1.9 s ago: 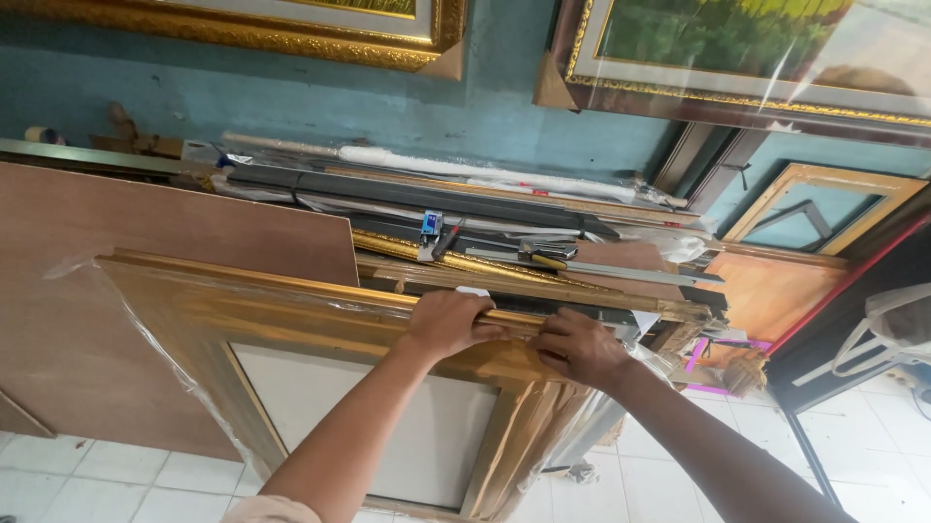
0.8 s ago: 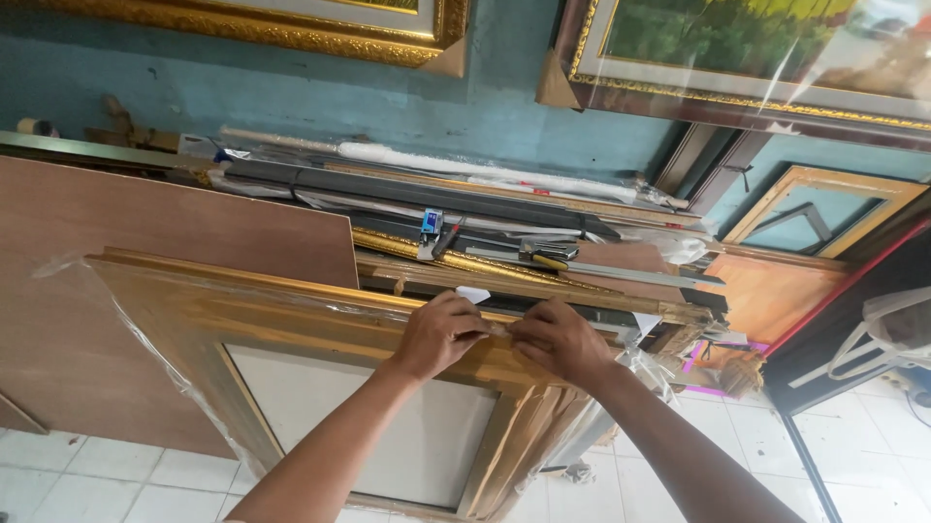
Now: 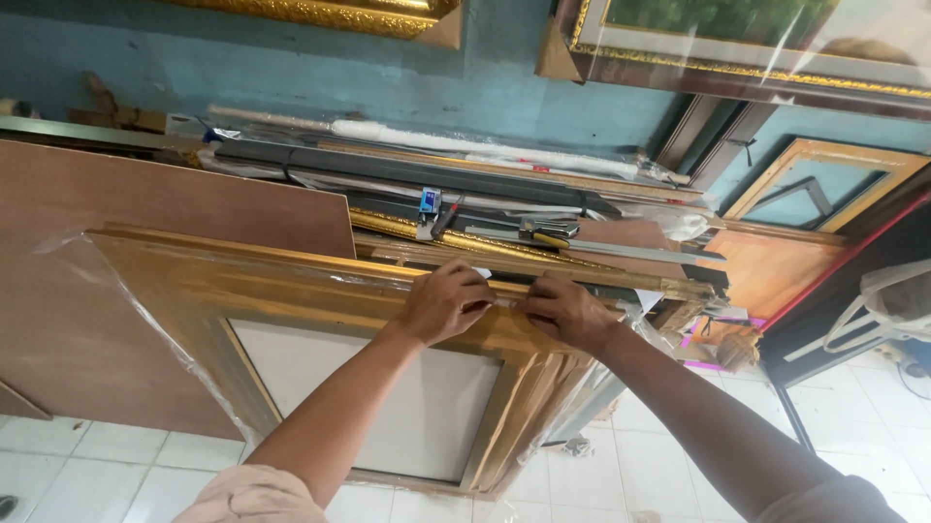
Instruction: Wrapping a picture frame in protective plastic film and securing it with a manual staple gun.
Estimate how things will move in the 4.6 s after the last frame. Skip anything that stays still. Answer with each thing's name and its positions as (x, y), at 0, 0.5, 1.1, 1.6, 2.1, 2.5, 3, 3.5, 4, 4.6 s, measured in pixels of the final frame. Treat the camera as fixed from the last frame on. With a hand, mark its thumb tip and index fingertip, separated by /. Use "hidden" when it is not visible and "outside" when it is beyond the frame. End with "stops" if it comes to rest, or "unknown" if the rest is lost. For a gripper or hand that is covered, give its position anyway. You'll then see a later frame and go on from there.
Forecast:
gold picture frame wrapped in clear film: (364, 375) (363, 381) (351, 394) (345, 397) (341, 395) (343, 395) (345, 394) (339, 398) (335, 398) (366, 363)
left hand: (491, 303)/(488, 303) (508, 303)/(493, 274) (499, 322)/(476, 304) (343, 332)/(332, 288) (451, 322)/(447, 326) (452, 318)/(450, 322) (462, 316)/(432, 310) (459, 324)/(443, 309) (455, 323)/(447, 301) (468, 308)/(455, 292)
right hand: (523, 313)/(525, 315) (520, 319)/(518, 317) (511, 318)/(511, 283) (510, 331)/(522, 310) (508, 331)/(524, 308) (504, 328)/(519, 306) (506, 324)/(518, 302) (509, 330)/(516, 302) (507, 327)/(515, 300) (534, 261)/(537, 238)

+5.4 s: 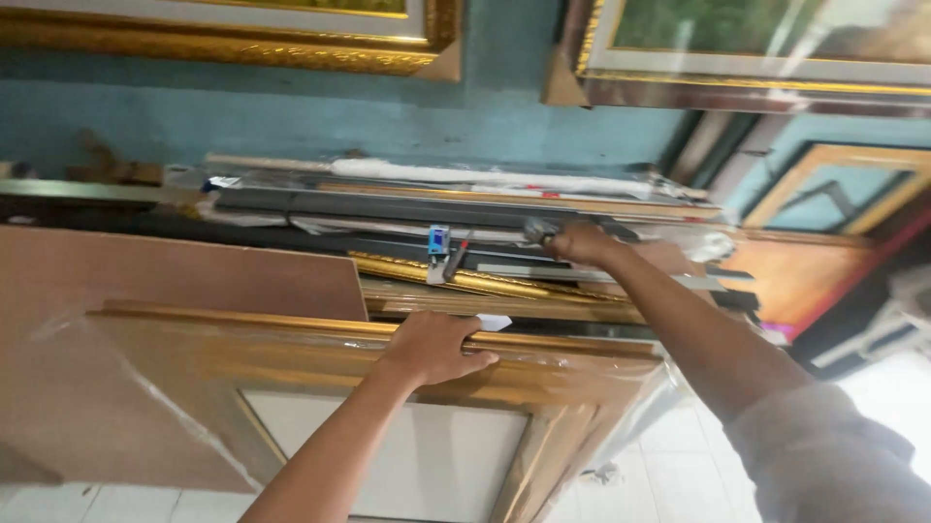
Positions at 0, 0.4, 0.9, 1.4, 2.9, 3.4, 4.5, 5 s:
gold picture frame wrapped in clear film: (381, 436) (361, 451) (352, 462) (356, 473) (400, 450) (390, 458) (394, 457) (396, 454)
metal staple gun: (544, 234) (539, 351) (517, 411) (530, 415) (599, 279) stops
left hand: (493, 358)/(474, 341) (494, 367)/(480, 346) (503, 374)/(481, 352) (500, 384)/(474, 364) (564, 399)/(545, 343) (558, 373)/(563, 370) (565, 378)/(567, 377) (564, 375)/(558, 378)
right hand: (542, 250)/(553, 261) (536, 403)/(551, 355) (493, 443)/(536, 417) (510, 444)/(541, 406) (598, 392)/(571, 340) (604, 381)/(594, 374) (592, 382)/(584, 378) (593, 380)/(584, 378)

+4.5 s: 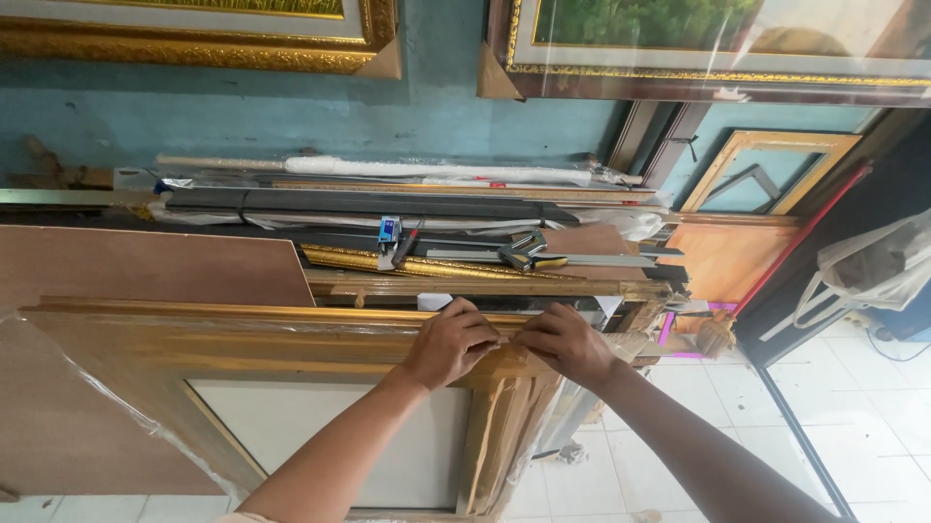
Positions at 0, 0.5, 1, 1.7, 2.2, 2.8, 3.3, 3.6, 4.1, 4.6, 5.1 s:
gold picture frame wrapped in clear film: (335, 421) (337, 418) (338, 418) (348, 400) (350, 388) (332, 414) (315, 418) (314, 424) (320, 418) (319, 425) (317, 427)
metal staple gun: (528, 253) (528, 253) (528, 253) (523, 252) (518, 260) (553, 277) (528, 368) (528, 366) (536, 362) (498, 360) (490, 364)
left hand: (496, 342)/(498, 341) (496, 339)/(490, 342) (508, 342)/(486, 329) (507, 341)/(487, 321) (507, 339)/(484, 325) (501, 337)/(484, 320) (508, 345)/(488, 320) (512, 349)/(488, 326) (468, 317)/(448, 322) (465, 334)/(446, 322) (469, 332)/(447, 320)
right hand: (520, 343)/(513, 341) (521, 341)/(513, 340) (520, 346)/(523, 352) (534, 277)/(522, 253) (518, 280)/(523, 259) (546, 318)/(554, 296) (509, 396)/(545, 372) (513, 394)/(543, 369) (536, 372)/(538, 378) (483, 388)/(505, 356) (470, 389)/(508, 361)

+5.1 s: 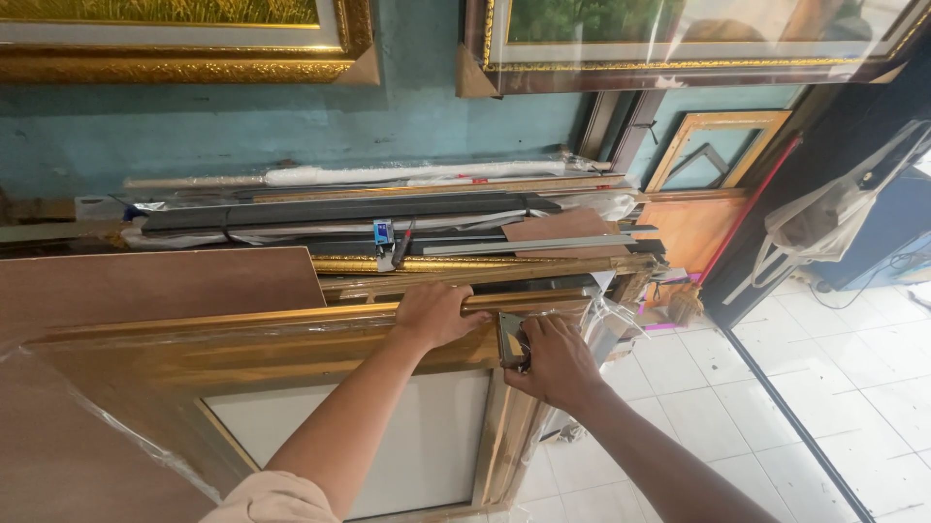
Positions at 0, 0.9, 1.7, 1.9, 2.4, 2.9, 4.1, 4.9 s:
metal staple gun: (514, 343) (514, 351) (478, 354) (471, 355) (469, 359) (461, 350) (461, 351) (429, 349)
left hand: (491, 315)/(465, 308) (449, 322)/(448, 304) (430, 317)/(434, 317) (432, 319)/(439, 311) (430, 327)/(438, 317) (432, 329)/(433, 336) (394, 320)/(394, 326) (388, 317)/(389, 317)
right hand: (498, 369)/(527, 339) (506, 379)/(519, 348) (478, 386)/(486, 351) (474, 390)/(479, 355) (474, 390)/(474, 353) (449, 380)/(474, 347) (459, 387)/(468, 348) (422, 385)/(436, 346)

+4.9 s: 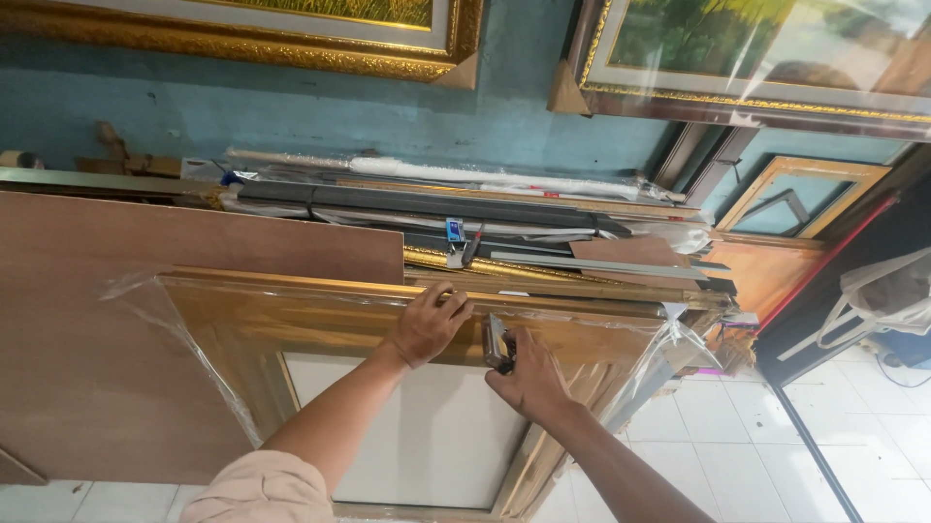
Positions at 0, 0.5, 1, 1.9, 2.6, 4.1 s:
gold picture frame wrapped in clear film: (422, 410) (421, 411) (417, 416) (402, 413) stops
metal staple gun: (499, 344) (490, 343) (486, 341) (519, 271) (481, 262) (444, 328)
left hand: (465, 307)/(465, 307) (464, 313)/(461, 320) (463, 315)/(463, 325) (418, 294)/(397, 292) (412, 315)/(409, 321) (399, 324)/(417, 318)
right hand: (490, 377)/(504, 343) (484, 372)/(502, 335) (483, 370)/(500, 339) (501, 305)/(535, 258) (469, 293)/(493, 254) (429, 361)/(448, 331)

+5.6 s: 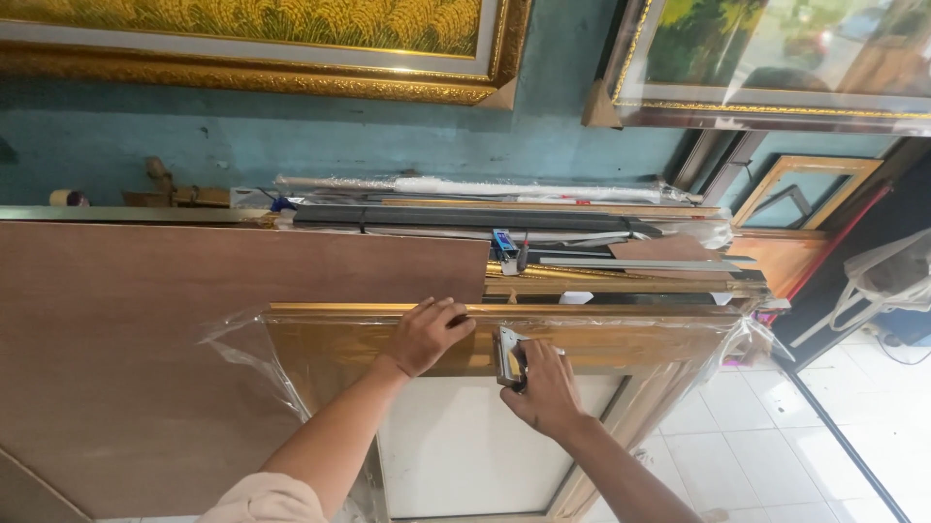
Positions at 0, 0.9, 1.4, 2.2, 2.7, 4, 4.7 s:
metal staple gun: (512, 359) (528, 318) (512, 270) (510, 271) (514, 275) (476, 355) (566, 264)
left hand: (459, 326)/(474, 321) (469, 322)/(465, 315) (450, 334)/(440, 333) (453, 332)/(427, 339) (448, 332)/(418, 300) (447, 330)/(429, 310) (453, 340)/(424, 322)
right hand: (504, 389)/(518, 358) (518, 352)/(539, 304) (510, 298)/(525, 270) (504, 299)/(523, 268) (509, 303)/(526, 268) (473, 386)/(490, 350) (557, 297)/(574, 256)

